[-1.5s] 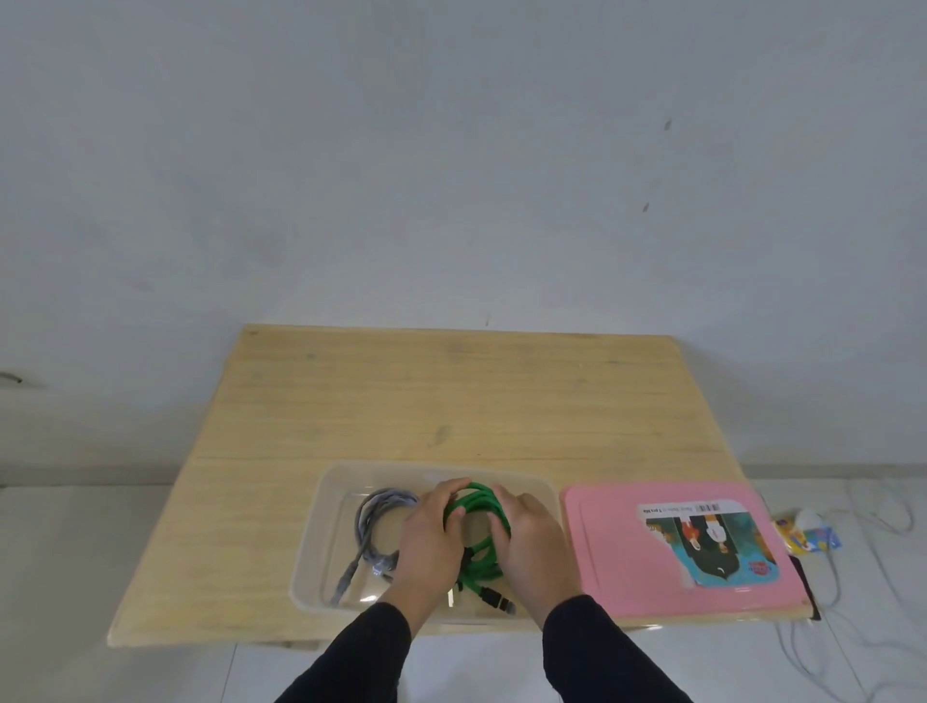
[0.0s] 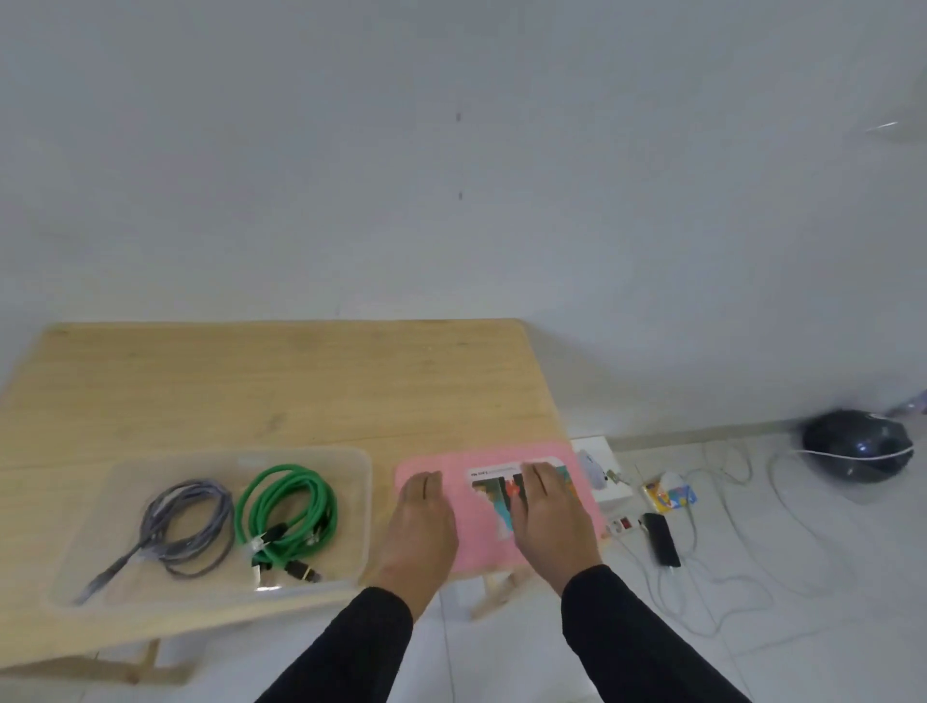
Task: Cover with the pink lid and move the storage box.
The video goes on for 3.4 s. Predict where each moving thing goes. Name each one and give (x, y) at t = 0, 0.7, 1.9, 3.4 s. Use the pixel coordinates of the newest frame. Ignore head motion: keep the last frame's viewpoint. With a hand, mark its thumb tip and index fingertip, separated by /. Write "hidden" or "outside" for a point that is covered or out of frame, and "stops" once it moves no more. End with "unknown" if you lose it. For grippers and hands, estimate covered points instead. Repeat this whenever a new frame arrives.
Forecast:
pink lid with cartoon sticker: (495, 506) (518, 491) (200, 544) (290, 311)
transparent storage box: (217, 529) (217, 529) hidden (301, 369)
left hand: (437, 497)/(431, 461) (439, 497)/(423, 471) (70, 544)/(81, 505) (205, 318)/(207, 302)
right hand: (519, 492)/(524, 473) (589, 496)/(596, 473) (328, 551)/(353, 518) (368, 328)/(371, 314)

